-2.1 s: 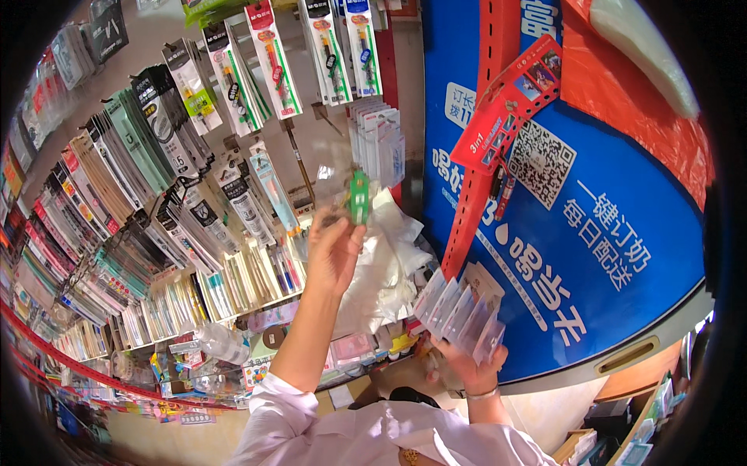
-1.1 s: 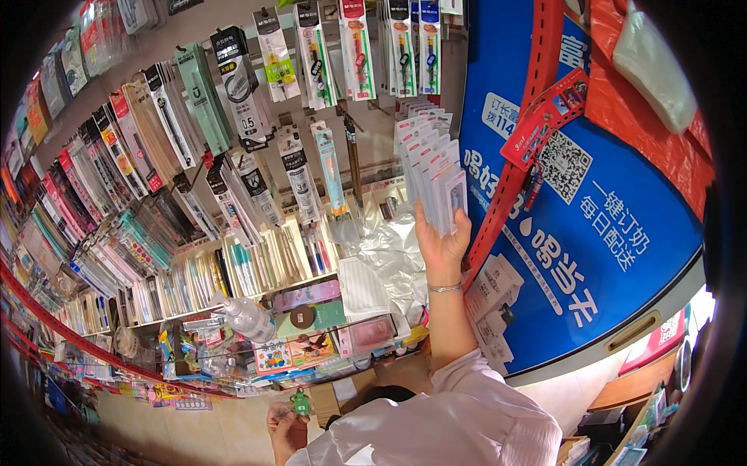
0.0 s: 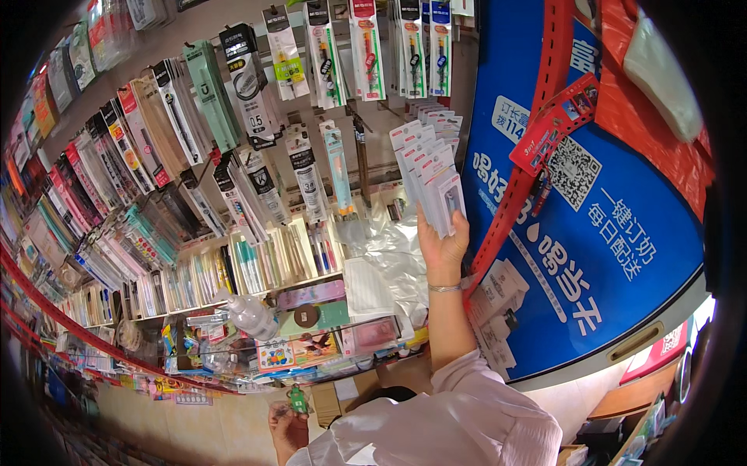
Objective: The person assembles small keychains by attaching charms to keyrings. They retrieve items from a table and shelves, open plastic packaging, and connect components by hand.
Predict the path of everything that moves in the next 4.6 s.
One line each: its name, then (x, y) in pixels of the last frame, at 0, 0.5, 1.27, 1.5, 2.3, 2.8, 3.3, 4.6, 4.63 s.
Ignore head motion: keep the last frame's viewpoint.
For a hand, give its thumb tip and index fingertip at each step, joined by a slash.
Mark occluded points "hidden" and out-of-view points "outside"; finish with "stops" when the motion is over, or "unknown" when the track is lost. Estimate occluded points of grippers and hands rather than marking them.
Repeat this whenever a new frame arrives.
keychain with green strap: (296, 401) (292, 403) (284, 403) (283, 401) (280, 402) stops
small clear plastic bag: (284, 407) (283, 405) (275, 404) (275, 403) (273, 408) stops
stack of white blister packs: (428, 177) (405, 231) (387, 255) (390, 249) (387, 262) stops
white blister pack: hidden hidden hidden hidden (427, 154) (418, 161) (393, 140) (384, 133) (384, 133)
left hand: (288, 412)/(283, 408) (286, 415)/(280, 408) (280, 417)/(273, 406) (278, 415)/(272, 406) (276, 414)/(270, 402) stops
right hand: (457, 213)/(445, 185) (443, 247)/(428, 228) (401, 245)/(411, 240) (405, 238)/(414, 233) (443, 173)/(446, 170) (429, 180)/(435, 175) (396, 155)/(399, 158) (399, 173)/(421, 141) (397, 170)/(418, 137)

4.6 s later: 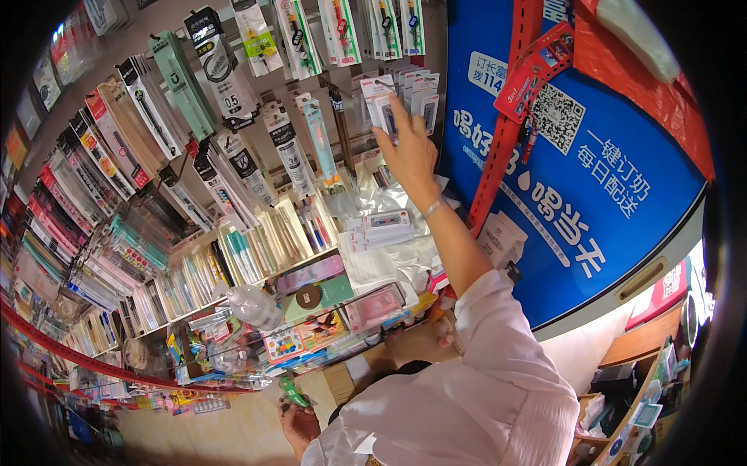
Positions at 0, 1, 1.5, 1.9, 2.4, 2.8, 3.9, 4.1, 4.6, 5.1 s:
keychain with green strap: (292, 393) (306, 385) (305, 387) (305, 387) (313, 374) (315, 370) (306, 375) (304, 381) stops
small clear plastic bag: (286, 400) (298, 391) (297, 394) (297, 396) (300, 385) (301, 379) (296, 386) stops
white blister pack: hidden (377, 217) (401, 118) (380, 105) (379, 107) (379, 107) hidden hidden hidden hidden
white blister pack: hidden hidden hidden hidden (388, 226) (383, 223) (384, 110) (380, 114) (380, 114) hidden
white blister pack: hidden hidden hidden hidden hidden hidden (380, 235) (380, 235) (382, 216) (396, 119)
left hand: (292, 406)/(285, 398) (304, 397)/(300, 388) (304, 402)/(298, 394) (304, 402)/(299, 395) (307, 391)/(301, 385) (307, 388)/(301, 382) (301, 392)/(297, 385) stops
right hand: (379, 134)/(397, 99) (394, 227)/(396, 203) (396, 143)/(416, 113) (377, 132)/(396, 99) (401, 232)/(396, 207) (401, 229)/(397, 210) (379, 139)/(403, 111) (386, 208)/(392, 183) (399, 227)/(401, 203) (391, 144)/(410, 111)

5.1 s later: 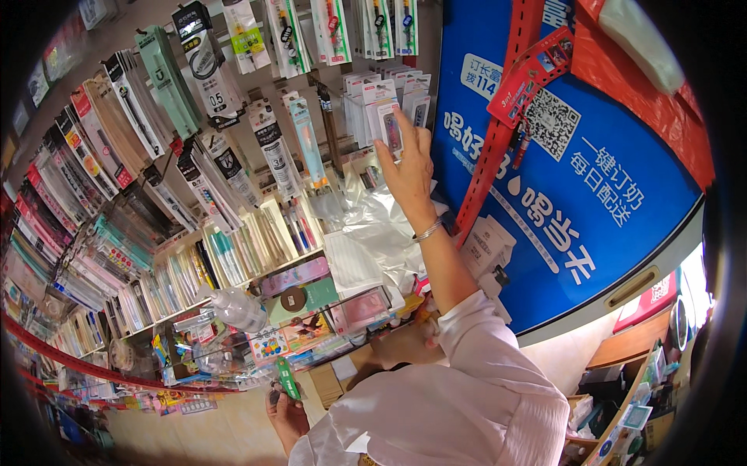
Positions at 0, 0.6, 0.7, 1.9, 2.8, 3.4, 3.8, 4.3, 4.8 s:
keychain with green strap: (286, 381) (282, 384) (284, 374) (234, 422) outside outside outside outside outside
small clear plastic bag: (277, 390) (270, 393) (266, 378) (233, 432) outside outside outside outside outside
left hand: (283, 395)/(277, 386) (277, 399)/(273, 390) (273, 392)/(270, 383) (231, 442)/(236, 435) outside outside outside outside unknown
right hand: (380, 146)/(401, 112) (373, 164)/(398, 133) (354, 242)/(352, 240) (222, 403)/(211, 389) outside outside outside outside outside

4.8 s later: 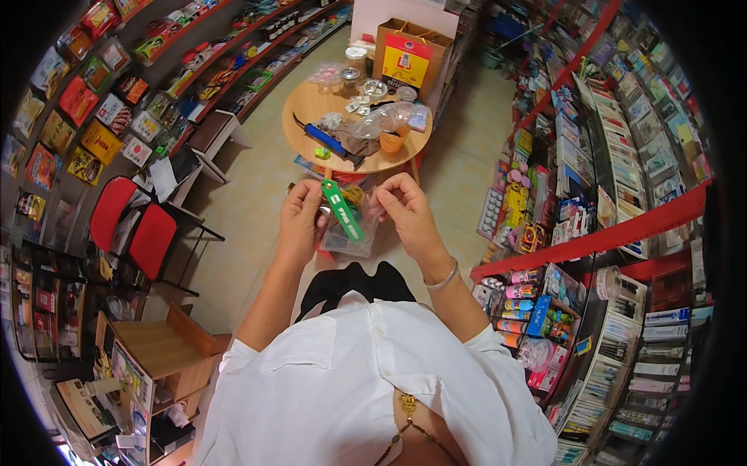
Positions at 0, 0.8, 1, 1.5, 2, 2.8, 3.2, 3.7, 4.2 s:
keychain with green strap: (341, 211) (277, 199) (265, 206) (277, 216) (281, 221) (283, 234) (287, 225) (291, 233) (285, 228)
small clear plastic bag: (353, 231) (362, 245) (367, 248) (338, 247) (345, 255) (336, 264) (336, 253) (342, 247) (353, 247)
keychain with pink strap: hidden hidden hidden hidden hidden hidden hidden (241, 210) (247, 191)
left hand: (318, 185)/(325, 193) (250, 173)/(264, 176) (256, 175)/(260, 188) (265, 181)/(269, 197) (258, 184)/(279, 183) (271, 201)/(285, 206) (283, 199)/(299, 194) (297, 209)/(309, 203) (290, 207)/(300, 201)
right hand: (379, 192)/(379, 195) (365, 229)/(362, 229) (370, 214)/(365, 215) (319, 211)/(311, 199) (331, 215)/(322, 214) (311, 216)/(314, 210) (321, 201)/(326, 202) (308, 198)/(312, 193) (317, 172)/(315, 177)

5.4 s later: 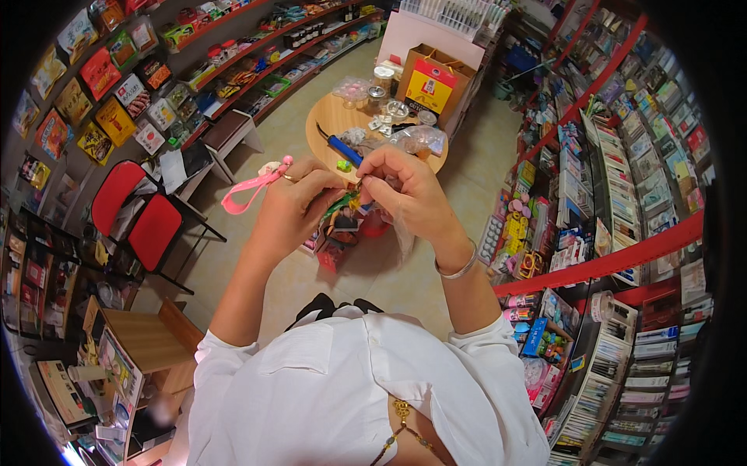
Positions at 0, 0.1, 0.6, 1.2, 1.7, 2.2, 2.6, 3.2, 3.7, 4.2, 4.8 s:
keychain with green strap: (342, 207) (342, 208) (334, 208) (351, 195) (349, 204) (344, 198) (319, 213) (325, 194) (330, 196) (339, 197) (337, 180)
small clear plastic bag: (403, 238) (402, 241) (397, 247) (389, 243) (391, 234) (394, 233) (405, 226) (406, 224) (404, 222) (406, 225) (399, 221)
keychain with pink strap: (254, 186) (255, 199) (253, 202) (257, 235) (245, 188) (240, 186) (266, 166) (251, 181) hidden hidden (246, 185)
left hand: (339, 196)/(336, 187) (336, 196)/(334, 187) (333, 190)/(334, 180) (330, 208)/(328, 200) (330, 179)/(343, 162) (327, 181)/(336, 175) (334, 185)/(337, 183) (331, 165)/(334, 168) (329, 162)/(335, 160) (337, 163)/(342, 148) (325, 148)/(331, 138)
right hand: (369, 181)/(365, 176) (369, 181)/(365, 176) (364, 187)/(354, 181) (369, 181)/(367, 169) (356, 183)/(355, 172) (357, 183)/(353, 173) (362, 178)/(357, 164) (362, 176)/(355, 165) (361, 168)/(358, 152) stops

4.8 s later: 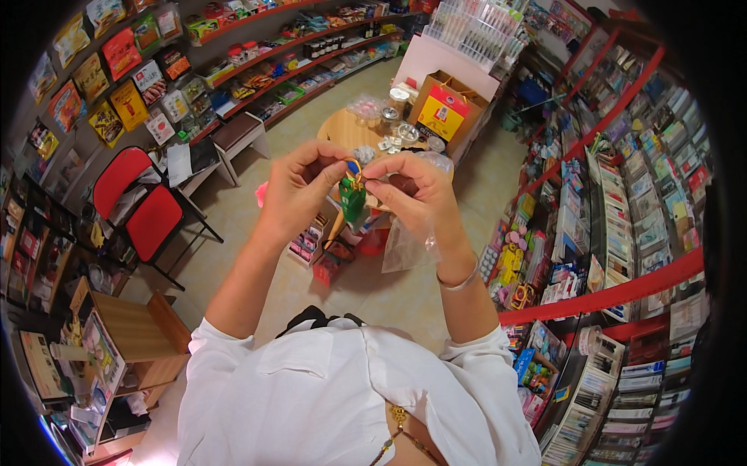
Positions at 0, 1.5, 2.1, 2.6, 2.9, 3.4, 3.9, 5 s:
keychain with green strap: (351, 199) (358, 214) (341, 196) (345, 203) (343, 208) (350, 211) stops
small clear plastic bag: (407, 246) (400, 250) (383, 246) (381, 246) (384, 249) (386, 254) stops
keychain with pink strap: (261, 193) (270, 195) (259, 223) (253, 209) (250, 201) (258, 191) stops
left hand: (344, 167)/(351, 158) (346, 180)/(349, 172) (350, 190)/(347, 181) (339, 189)/(338, 187) (333, 192)/(334, 191) (337, 202)/(339, 201) stops
right hand: (371, 188)/(371, 176) (367, 186)/(365, 176) (358, 171)/(354, 161) (357, 170)/(355, 164) (355, 180)/(354, 171) (355, 189)/(351, 178) (356, 191)/(355, 181) (358, 194)/(358, 183)

